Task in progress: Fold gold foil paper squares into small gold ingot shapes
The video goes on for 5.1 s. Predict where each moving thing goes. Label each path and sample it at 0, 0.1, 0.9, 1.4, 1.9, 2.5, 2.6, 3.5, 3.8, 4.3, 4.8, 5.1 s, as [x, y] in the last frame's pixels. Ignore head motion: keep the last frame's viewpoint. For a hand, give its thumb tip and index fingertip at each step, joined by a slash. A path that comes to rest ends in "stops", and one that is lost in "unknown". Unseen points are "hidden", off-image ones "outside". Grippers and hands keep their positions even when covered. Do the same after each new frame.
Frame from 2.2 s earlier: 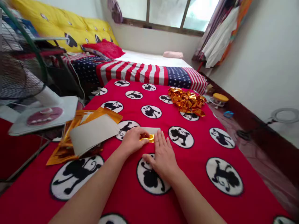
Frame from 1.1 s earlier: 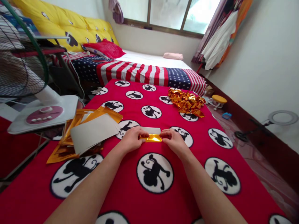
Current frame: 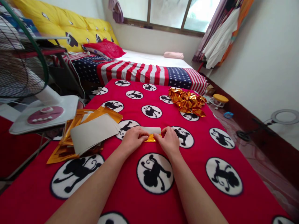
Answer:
left hand: [147, 136]/[149, 137] [144, 136]/[149, 137] [149, 142]/[150, 136] [143, 133]/[147, 134] [146, 131]/[149, 129] [147, 133]/[150, 136] [146, 132]/[150, 135] [142, 139]/[150, 142] [147, 144]/[150, 145] [150, 145]/[151, 145] [150, 144]/[150, 145] [149, 144]/[152, 144]
right hand: [157, 133]/[162, 134] [160, 134]/[162, 134] [159, 138]/[157, 136] [161, 136]/[159, 137] [162, 134]/[159, 135] [157, 138]/[155, 138] [157, 138]/[155, 138] [158, 142]/[156, 143] stops

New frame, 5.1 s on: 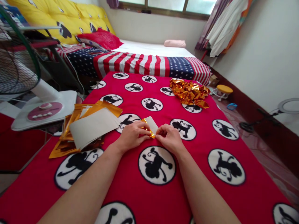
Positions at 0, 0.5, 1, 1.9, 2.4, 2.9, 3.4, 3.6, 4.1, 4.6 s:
left hand: [151, 137]/[153, 137] [150, 133]/[150, 135] [149, 133]/[147, 136] [148, 133]/[147, 136] [148, 132]/[147, 131] [146, 133]/[147, 135] [146, 133]/[146, 135] [145, 133]/[146, 133] [144, 131]/[149, 134] [147, 131]/[148, 133]
right hand: [158, 135]/[157, 136] [158, 136]/[157, 136] [157, 135]/[158, 136] [158, 134]/[157, 135] [154, 135]/[156, 132] [154, 135]/[153, 133] stops

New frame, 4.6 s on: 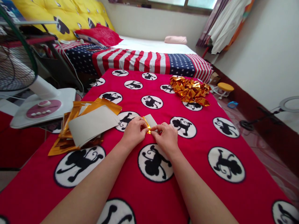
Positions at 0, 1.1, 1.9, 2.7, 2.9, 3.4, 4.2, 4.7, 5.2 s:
gold foil paper with white backing: [150, 123] [152, 122] [155, 121] [156, 122] stops
left hand: [147, 129]/[147, 130] [148, 128]/[153, 130] [151, 128]/[154, 129] [152, 130]/[156, 131] [152, 131]/[156, 131] [152, 130]/[155, 131] [155, 131]/[156, 131] stops
right hand: [152, 131]/[152, 130] [158, 134]/[157, 128] [162, 131]/[157, 125] [158, 131]/[155, 134] [158, 130]/[156, 131] [157, 129]/[158, 127] [156, 130]/[158, 126] [156, 128]/[158, 126] [162, 127]/[162, 125]

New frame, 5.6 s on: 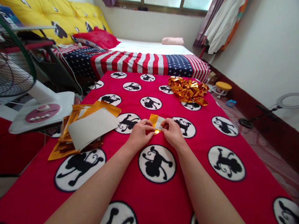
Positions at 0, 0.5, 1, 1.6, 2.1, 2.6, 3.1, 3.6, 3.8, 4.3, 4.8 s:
gold foil paper with white backing: [156, 123] [156, 123] [156, 123] [155, 123] [156, 122] [156, 122] [157, 127] [153, 127] [152, 127] [156, 128] [157, 131]
left hand: [154, 132]/[157, 132] [154, 132]/[157, 132] [153, 133]/[156, 132] [151, 132]/[152, 132] [154, 132]/[156, 132] [147, 128]/[150, 128] [147, 127]/[149, 128] [146, 127]/[149, 128] [146, 127]/[149, 129] [145, 127]/[148, 128] [146, 126]/[148, 126]
right hand: [163, 129]/[161, 127] [159, 129]/[161, 126] [156, 131]/[160, 127] [156, 128]/[159, 130] [164, 122]/[164, 115] [167, 123]/[165, 117] [168, 120]/[168, 117] [152, 127]/[148, 125] [151, 127]/[148, 123] [163, 123]/[161, 118] [167, 127]/[166, 128]

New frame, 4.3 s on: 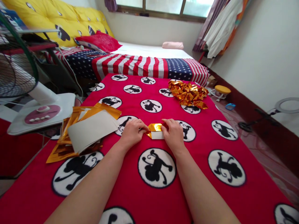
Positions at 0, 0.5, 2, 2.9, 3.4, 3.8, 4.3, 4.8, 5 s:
gold foil paper with white backing: [156, 131] [157, 134] [155, 123] [155, 122] [157, 125] stops
left hand: [145, 130]/[148, 131] [146, 129]/[148, 129] [152, 131]/[155, 131] [152, 132]/[154, 129] [152, 132]/[154, 132] [152, 131]/[152, 133] stops
right hand: [164, 126]/[161, 121] [167, 130]/[166, 131] [160, 133]/[157, 131] [159, 131]/[155, 129] [159, 132]/[158, 132] [159, 131]/[158, 133] [159, 130]/[159, 130] stops

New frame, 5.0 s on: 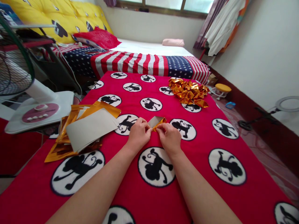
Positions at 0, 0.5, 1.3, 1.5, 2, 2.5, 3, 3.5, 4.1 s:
left hand: [151, 128]/[150, 131] [151, 131]/[150, 133] [150, 130]/[149, 135] [150, 131]/[149, 132] [149, 131]/[154, 131] [150, 130]/[154, 130] [142, 126]/[149, 122] [146, 129]/[152, 130] [146, 125]/[154, 123]
right hand: [159, 128]/[158, 129] [160, 131]/[159, 132] [159, 131]/[158, 132] [159, 131]/[158, 132] [159, 131]/[156, 132] [160, 132]/[155, 131] [160, 132]/[152, 134] [159, 132]/[154, 133] [161, 129]/[155, 130]

